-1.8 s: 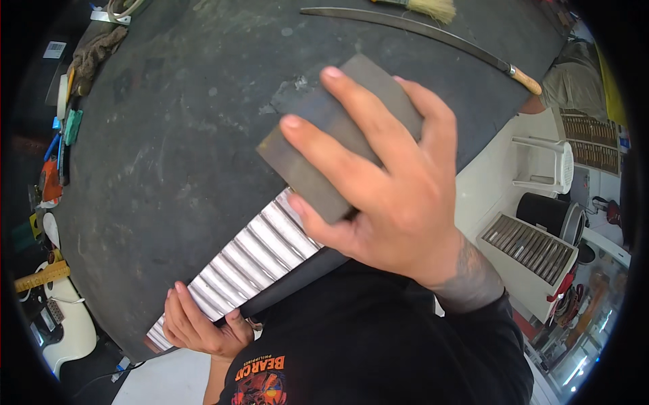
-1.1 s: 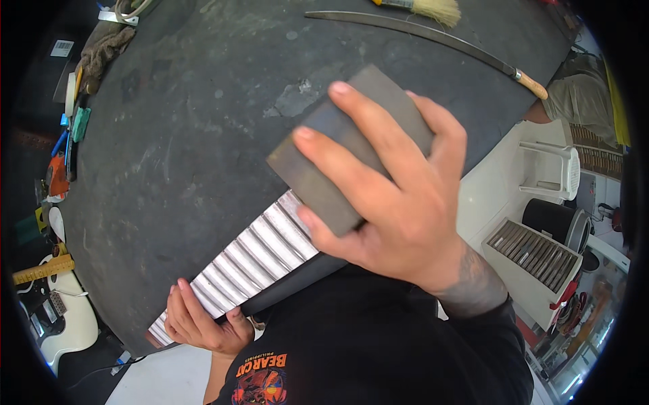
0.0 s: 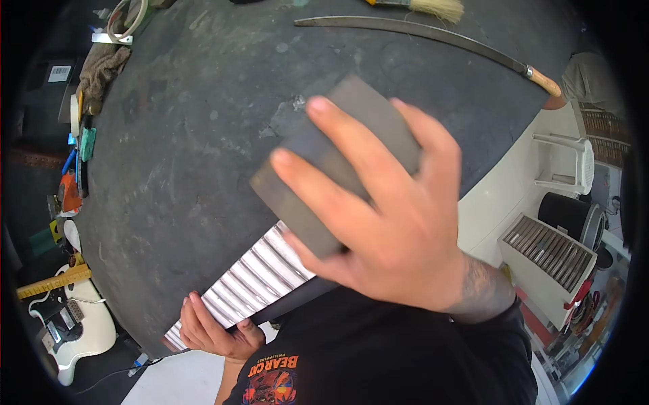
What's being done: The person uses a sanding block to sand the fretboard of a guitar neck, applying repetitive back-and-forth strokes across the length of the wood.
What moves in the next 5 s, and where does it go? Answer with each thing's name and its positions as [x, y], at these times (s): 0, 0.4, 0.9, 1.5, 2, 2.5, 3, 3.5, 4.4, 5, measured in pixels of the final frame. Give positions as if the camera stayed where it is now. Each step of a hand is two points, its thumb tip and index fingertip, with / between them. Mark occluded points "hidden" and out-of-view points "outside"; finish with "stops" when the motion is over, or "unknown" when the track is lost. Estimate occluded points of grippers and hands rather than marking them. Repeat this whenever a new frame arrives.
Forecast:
grey sanding block: [337, 165] [361, 190] [421, 257] [443, 236] [339, 154] [379, 188] [415, 227] [403, 218] [330, 286] [268, 233]
guitar neck with white and yellow tape: [249, 283] [248, 278] [248, 280] [244, 280] [240, 285] [245, 283] [248, 279] [234, 273] [241, 269] [243, 280]
left hand: [241, 318]/[188, 294] [241, 316]/[189, 293] [241, 316]/[190, 293] [237, 318]/[185, 294] [239, 319]/[186, 297] [239, 318]/[187, 298] [238, 318]/[187, 295] [236, 312]/[183, 290] [248, 288]/[196, 278] [255, 294]/[203, 279]
right hand: [324, 243]/[310, 182] [330, 246]/[317, 191] [384, 296]/[395, 267] [396, 283]/[429, 251] [319, 239]/[311, 166] [349, 255]/[350, 198] [370, 271]/[383, 226] [353, 255]/[364, 201] [313, 288]/[295, 271] [297, 244]/[264, 210]

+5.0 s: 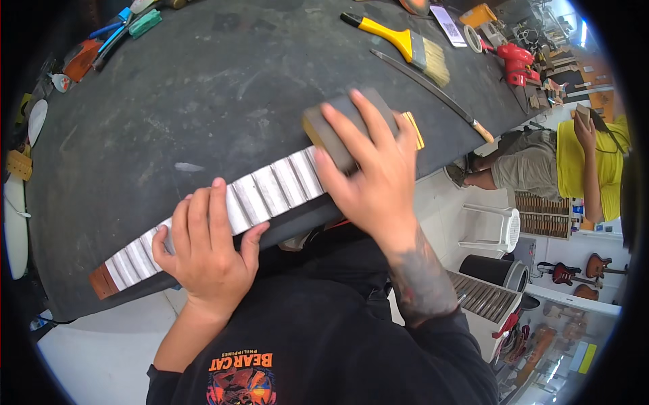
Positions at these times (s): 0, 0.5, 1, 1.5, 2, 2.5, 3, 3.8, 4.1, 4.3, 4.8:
grey sanding block: [350, 129] [380, 188] [410, 239] [449, 187] [462, 132] stops
guitar neck with white and yellow tape: [259, 196] [271, 196] [262, 186] [254, 170] [228, 181] [229, 289] [168, 398] outside outside outside [189, 382]
left hand: [258, 220]/[214, 183] [263, 219]/[221, 182] [256, 215]/[218, 179] [237, 223]/[200, 173] [199, 244]/[164, 207] [155, 337]/[74, 318] unknown
right hand: [333, 167]/[339, 123] [350, 206]/[362, 166] [379, 252]/[403, 221] [428, 185]/[459, 159] [405, 187]/[434, 166] [473, 269]/[504, 158] [514, 318]/[610, 174] [555, 356]/[625, 167] unknown

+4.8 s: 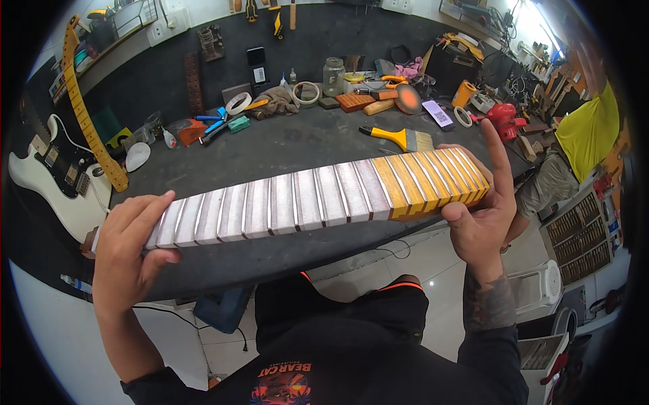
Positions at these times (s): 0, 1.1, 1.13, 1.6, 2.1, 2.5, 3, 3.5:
grey sanding block: [438, 184] [438, 184] [438, 184] [438, 184] [438, 184] [435, 178] [466, 146] [466, 149]
guitar neck with white and yellow tape: [286, 202] [278, 239] [278, 240] [271, 246] stops
left hand: [186, 263]/[165, 194] [234, 272]/[219, 233] [237, 271]/[223, 233] [250, 271]/[230, 229] [319, 273]/[297, 225] [325, 277]/[295, 241] [326, 289]/[307, 262] outside/[160, 249]
right hand: [438, 214]/[483, 123] [373, 243]/[383, 185] [371, 242]/[381, 186] [371, 243]/[388, 201] [404, 287]/[417, 269] [434, 206]/[435, 173] [460, 163]/[464, 140] [451, 183]/[443, 159]

